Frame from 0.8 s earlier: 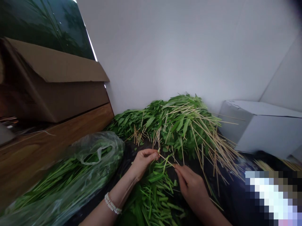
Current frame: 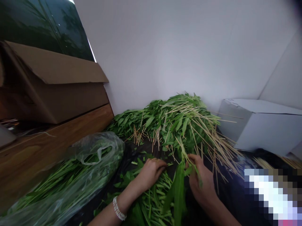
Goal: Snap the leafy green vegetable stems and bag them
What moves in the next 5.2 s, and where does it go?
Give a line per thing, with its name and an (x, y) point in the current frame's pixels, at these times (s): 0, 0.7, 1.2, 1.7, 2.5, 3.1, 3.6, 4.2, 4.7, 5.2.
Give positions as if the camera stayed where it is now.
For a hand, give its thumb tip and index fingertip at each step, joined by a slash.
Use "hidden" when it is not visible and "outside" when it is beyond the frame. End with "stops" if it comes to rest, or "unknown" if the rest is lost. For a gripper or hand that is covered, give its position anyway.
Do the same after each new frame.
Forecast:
bamboo skewer threaded with leafy greens: (184, 155) (178, 156) (170, 158) (169, 159) (169, 160) (168, 161) (169, 158) (184, 149) (189, 148) (187, 149)
leafy green stem: hidden (157, 166) (153, 154) (156, 156) (156, 156) (156, 159) (162, 162) hidden hidden hidden
leafy green stem: hidden hidden hidden hidden hidden hidden hidden hidden (157, 164) (152, 159)
left hand: (167, 169)/(171, 168) (167, 172)/(166, 170) (155, 149)/(155, 146) (157, 150)/(158, 147) (157, 151)/(157, 149) (159, 154)/(159, 153) (164, 156)/(166, 157) (161, 162)/(160, 163) (165, 173)/(170, 170) (158, 156)/(160, 150)
right hand: (190, 162)/(186, 159) (186, 165)/(181, 162) (181, 168)/(174, 164) (179, 169)/(173, 163) (180, 170)/(173, 163) (179, 172)/(171, 165) (181, 168)/(174, 163) (191, 158)/(187, 157) (194, 159)/(190, 157) (192, 160)/(188, 159)

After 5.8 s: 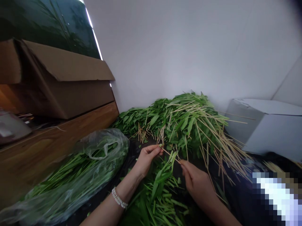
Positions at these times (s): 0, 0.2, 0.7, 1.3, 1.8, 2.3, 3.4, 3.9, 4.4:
bamboo skewer threaded with leafy greens: (174, 158) (174, 157) (173, 157) (173, 158) (173, 160) (178, 154) (193, 146) (174, 156) (172, 158)
leafy green stem: (159, 154) (159, 154) (159, 155) (160, 156) (161, 158) (169, 157) hidden hidden hidden
leafy green stem: hidden hidden hidden hidden hidden hidden (166, 167) (157, 155) (158, 156)
left hand: (162, 149)/(163, 146) (162, 149)/(163, 146) (163, 150)/(163, 147) (164, 152)/(164, 150) (165, 154)/(163, 155) (169, 155)/(167, 149) (169, 165)/(169, 166) (158, 146)/(158, 145) (160, 147)/(162, 147)
right hand: (185, 168)/(178, 163) (185, 168)/(178, 163) (185, 168)/(178, 163) (184, 168)/(177, 164) (184, 170)/(177, 164) (189, 165)/(183, 162) (199, 157)/(195, 155) (187, 166)/(181, 161) (186, 169)/(178, 162)

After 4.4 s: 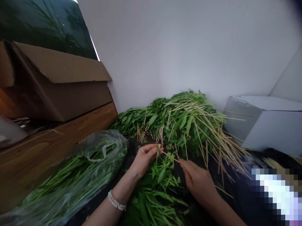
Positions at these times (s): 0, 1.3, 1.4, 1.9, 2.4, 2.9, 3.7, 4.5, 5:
bamboo skewer threaded with leafy greens: (171, 158) (169, 160) (172, 157) (171, 158) (170, 160) (170, 158) (194, 142) (188, 146) (184, 148)
leafy green stem: (157, 156) (159, 154) (161, 150) (160, 153) (160, 155) (165, 157) hidden hidden hidden
left hand: (159, 147)/(161, 146) (154, 158)/(161, 146) (153, 157)/(160, 143) (161, 151)/(161, 149) (162, 153)/(162, 152) (165, 154)/(167, 153) (169, 167)/(166, 168) (162, 170)/(162, 170) (163, 170)/(163, 170)
right hand: (185, 168)/(177, 162) (182, 169)/(176, 166) (183, 167)/(177, 165) (182, 169)/(176, 165) (182, 169)/(175, 167) (182, 168)/(176, 167) (201, 156)/(196, 154) (195, 158)/(191, 158) (193, 160)/(188, 159)

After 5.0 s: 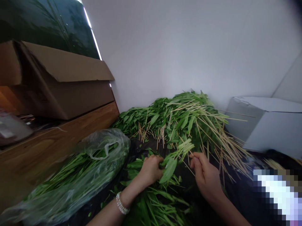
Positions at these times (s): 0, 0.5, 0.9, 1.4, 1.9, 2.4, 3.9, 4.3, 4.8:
bamboo skewer threaded with leafy greens: (186, 148) (184, 148) (184, 148) (182, 150) (171, 156) (170, 157) (169, 160) stops
leafy green stem: hidden hidden (158, 166) (154, 156) (154, 150) (158, 153) (160, 159) stops
left hand: (164, 168)/(164, 168) (159, 166)/(163, 163) (164, 171)/(164, 169) (157, 150)/(159, 145) (155, 144)/(155, 140) (160, 148)/(160, 144) (163, 156)/(164, 157) (164, 158)/(163, 158) (165, 159)/(164, 159)
right hand: (194, 159)/(190, 158) (193, 160)/(189, 159) (193, 160)/(188, 158) (192, 162)/(186, 160) (186, 166)/(180, 165) (184, 168)/(177, 166) (182, 170)/(176, 171) stops

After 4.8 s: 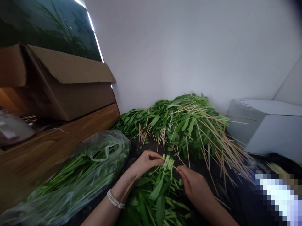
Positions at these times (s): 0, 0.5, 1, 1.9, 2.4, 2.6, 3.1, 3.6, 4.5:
bamboo skewer threaded with leafy greens: (168, 163) (165, 153) (191, 127) (177, 133) (180, 132) (182, 135) (144, 107) (166, 99) (160, 105)
left hand: (166, 162)/(165, 161) (165, 158)/(165, 156) (166, 167)/(166, 155) (153, 157)/(151, 149) (180, 193)/(184, 180) (178, 192)/(181, 181) (152, 152)/(151, 156) (163, 118)/(163, 119) (90, 143)/(85, 153)
right hand: (182, 173)/(176, 175) (181, 171)/(175, 167) (198, 159)/(193, 158) (183, 166)/(177, 168) (183, 173)/(177, 172) (181, 175)/(175, 175) (179, 169)/(173, 175) (179, 171)/(172, 179) (178, 176)/(172, 181)

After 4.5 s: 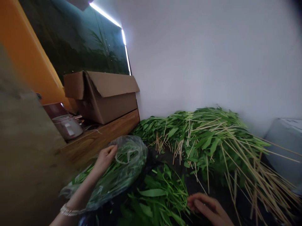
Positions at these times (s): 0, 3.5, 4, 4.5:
handful of bare bamboo skewers: hidden outside outside (239, 191)
left hand: (118, 148)/(114, 156) (172, 188)/(170, 194) (171, 188)/(169, 194) (180, 183)/(181, 185)

